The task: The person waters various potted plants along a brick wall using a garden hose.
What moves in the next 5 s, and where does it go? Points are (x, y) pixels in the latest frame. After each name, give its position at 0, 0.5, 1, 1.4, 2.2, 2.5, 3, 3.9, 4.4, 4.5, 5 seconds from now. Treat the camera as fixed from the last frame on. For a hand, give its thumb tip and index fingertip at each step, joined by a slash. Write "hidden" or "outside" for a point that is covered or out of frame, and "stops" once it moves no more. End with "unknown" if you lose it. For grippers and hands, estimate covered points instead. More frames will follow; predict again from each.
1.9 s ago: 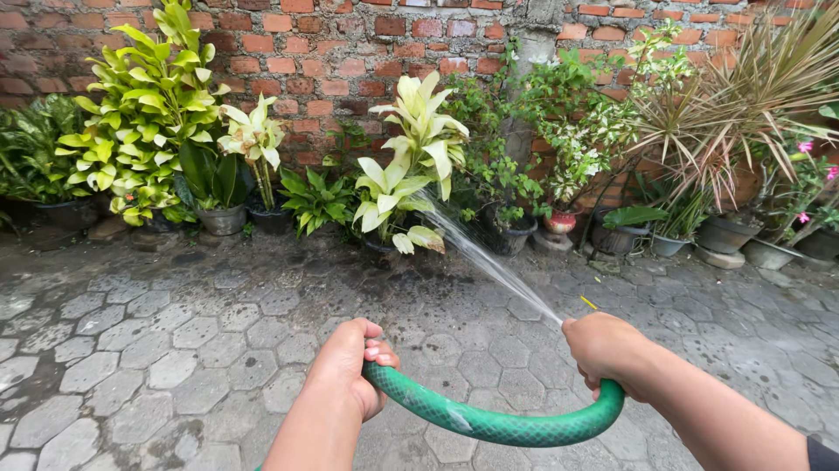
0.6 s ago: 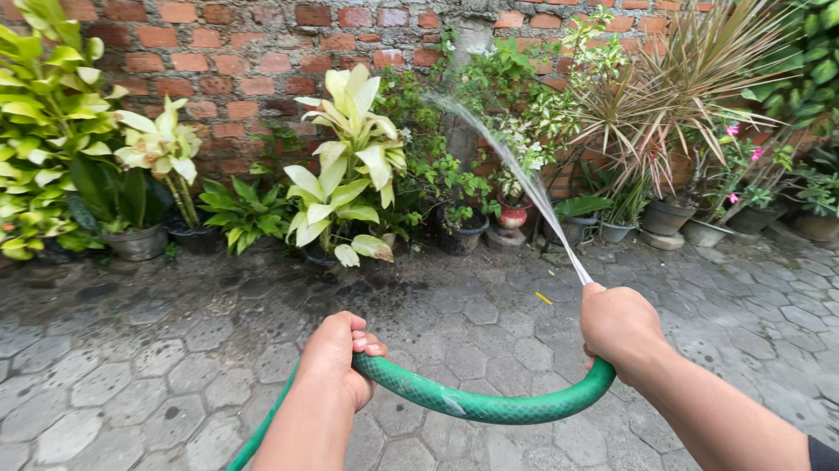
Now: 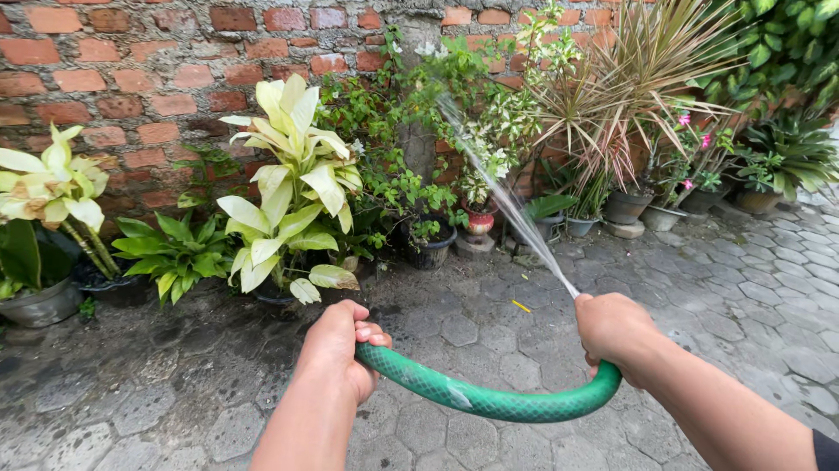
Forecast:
green garden hose: (501, 404) (494, 405) (520, 388) (534, 383) (555, 316) (543, 314) (521, 310) (530, 310) (530, 304) (524, 316) (525, 299)
left hand: (361, 308)/(354, 315) (373, 318)/(364, 326) (389, 324)/(385, 332) (407, 311)/(405, 317) (461, 232)/(459, 237) (452, 237)/(451, 240) (431, 252)/(425, 256) (441, 254)/(435, 260) (442, 247)/(437, 252) unknown
right hand: (583, 303)/(585, 343) (563, 314)/(570, 349) (545, 297)/(561, 324) (552, 292)/(568, 320) (584, 257)/(591, 280) (570, 258)/(577, 279) (556, 259)/(562, 279) (559, 262)/(569, 281) (563, 257)/(571, 278) stops

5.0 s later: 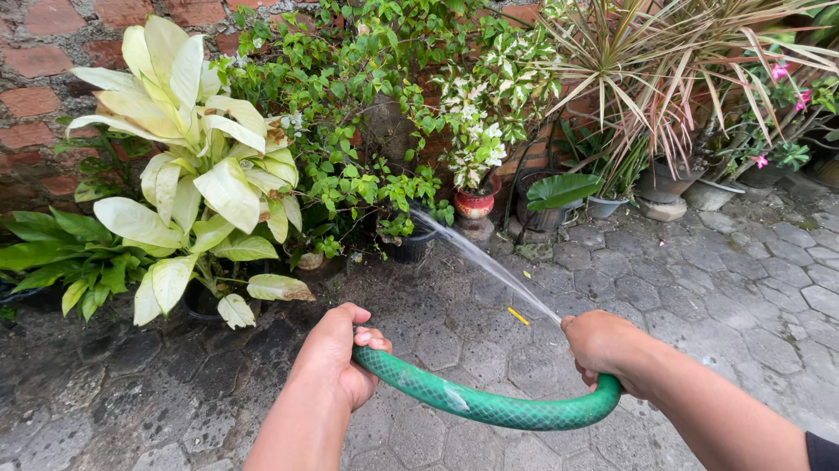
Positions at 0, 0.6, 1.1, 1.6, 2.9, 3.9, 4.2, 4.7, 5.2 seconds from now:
green garden hose: (498, 411) (495, 396) (502, 402) (506, 409) outside outside (604, 436) (582, 302) (578, 311)
left hand: (366, 312)/(355, 323) (364, 303)/(353, 314) (373, 308)/(363, 317) (374, 314)/(364, 322) (382, 362)/(371, 375) (486, 371)/(478, 381) (465, 334)/(459, 341) (468, 199)/(462, 206) (479, 219)/(471, 229)
right hand: (568, 316)/(579, 356) (568, 304)/(577, 340) (574, 314)/(584, 352) (572, 316)/(587, 356) (626, 322)/(631, 371) (735, 383)/(740, 427) (688, 357)/(688, 383) (640, 263)/(642, 291) (625, 233)/(630, 254)

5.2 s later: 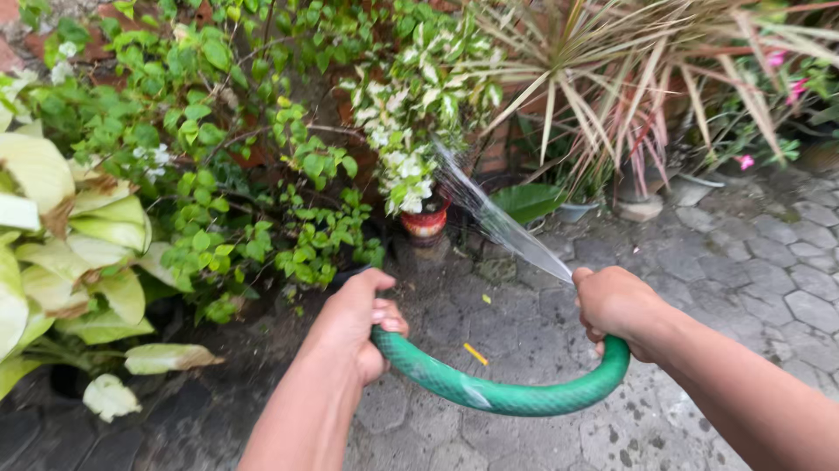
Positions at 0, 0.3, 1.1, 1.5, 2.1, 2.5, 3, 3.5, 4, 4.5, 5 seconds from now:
green garden hose: (511, 400) (516, 375) (561, 399) (596, 384) (604, 371) (605, 373) (567, 363) (555, 377) (558, 362) (524, 379) (522, 364)
left hand: (384, 277)/(373, 291) (486, 169)/(462, 185) (509, 236)/(519, 239) (578, 249)/(590, 234) (593, 258)/(601, 242) (596, 271)/(605, 285) (460, 281)/(460, 287) (444, 345)/(431, 359) (467, 298)/(396, 341) (422, 348)/(386, 355) (433, 312)/(410, 311)
right hand: (579, 279)/(584, 308) (569, 267)/(566, 289) (607, 254)/(603, 261) (628, 217)/(621, 246) (569, 184)/(559, 236) (557, 197)/(552, 245) (590, 232)/(598, 261) (580, 209)/(587, 238) (575, 222)/(586, 252) (575, 239)/(583, 274) (579, 269)/(583, 301)

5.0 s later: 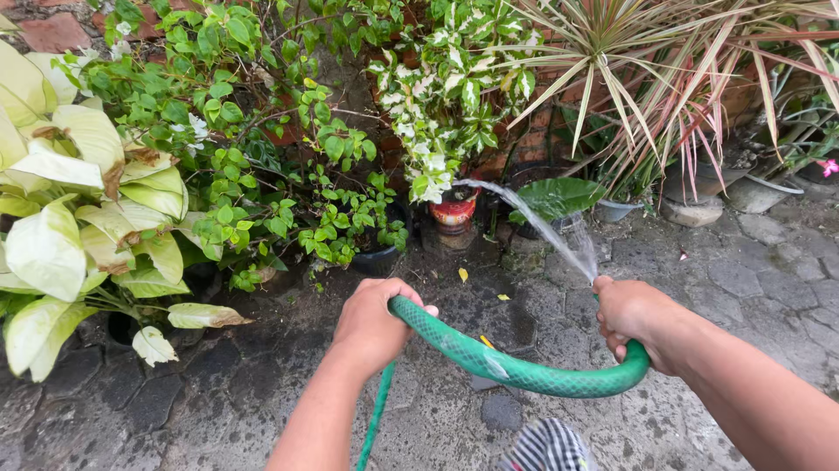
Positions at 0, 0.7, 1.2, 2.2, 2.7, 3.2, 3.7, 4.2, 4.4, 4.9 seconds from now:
green garden hose: (527, 375) (533, 392) (545, 399) (516, 413) (525, 414) (541, 427) outside outside outside outside
left hand: (437, 312)/(414, 309) (395, 297)/(403, 290) (399, 294)/(403, 299) (379, 297)/(382, 303) (392, 276)/(394, 286) (393, 261)/(385, 275) (421, 305)/(411, 322) (439, 465)/outside outside outside
right hand: (600, 281)/(601, 314) (608, 295)/(610, 331) (612, 307)/(619, 347) (588, 286)/(599, 337) (627, 279)/(628, 327) (680, 262)/(672, 326) outside/(834, 414) outside outside outside

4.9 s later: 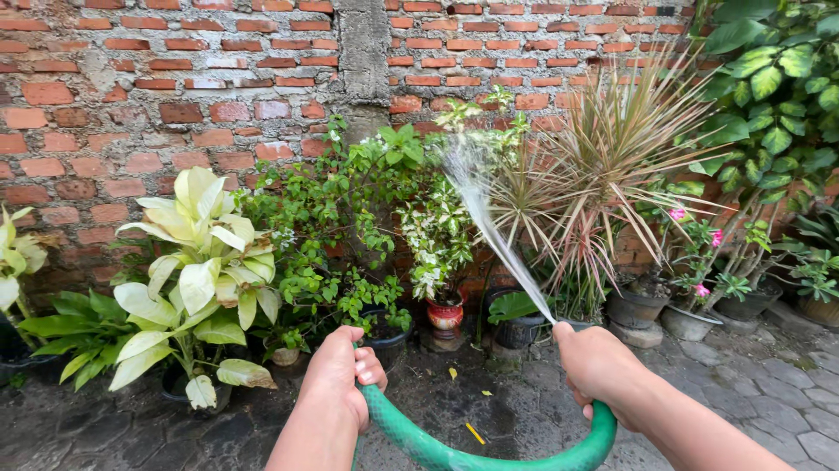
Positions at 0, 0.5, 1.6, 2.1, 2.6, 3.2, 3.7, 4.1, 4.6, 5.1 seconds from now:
green garden hose: (482, 466) (449, 452) (463, 470) outside (565, 468) outside outside outside (597, 448) (612, 432)
left hand: (357, 330)/(354, 342) (344, 325)/(339, 340) (359, 275)/(355, 285) (385, 299)/(379, 310) (442, 302)/(436, 313) (503, 356)/(499, 363) (519, 361)/(513, 371) (506, 355)/(501, 361) (491, 355)/(486, 360) (499, 343)/(496, 349)
right hand: (560, 325)/(572, 371) (584, 328)/(582, 381) (581, 358)/(577, 400) (618, 366)/(609, 415) (683, 343)/(683, 394) (730, 391)/(745, 438) (727, 425)/outside (682, 403)/(695, 439) (651, 377)/(663, 408) (653, 366)/(667, 394)

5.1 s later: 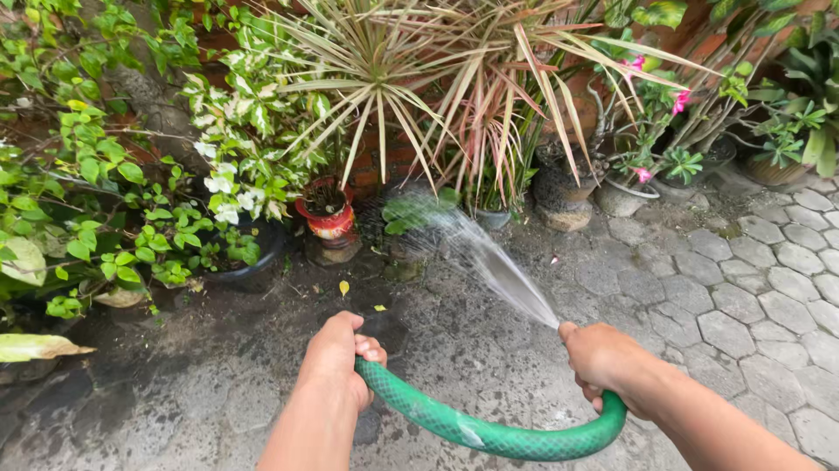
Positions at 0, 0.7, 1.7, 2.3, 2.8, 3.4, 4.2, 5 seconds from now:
green garden hose: (498, 440) (562, 419) outside outside outside (754, 415) (806, 307) outside
left hand: (357, 319)/(352, 329) (390, 313)/(388, 323) (386, 335)/(381, 346) (415, 355)/(406, 366) (506, 323)/(503, 326) (605, 260)/(605, 260) (657, 213)/(656, 213) (701, 221)/(696, 228)
right hand: (565, 324)/(577, 366) (615, 292)/(631, 336) (647, 334)/(656, 388) (692, 391)/(698, 449) (741, 350)/(755, 401) (805, 322)/(826, 362) outside (820, 215)/outside

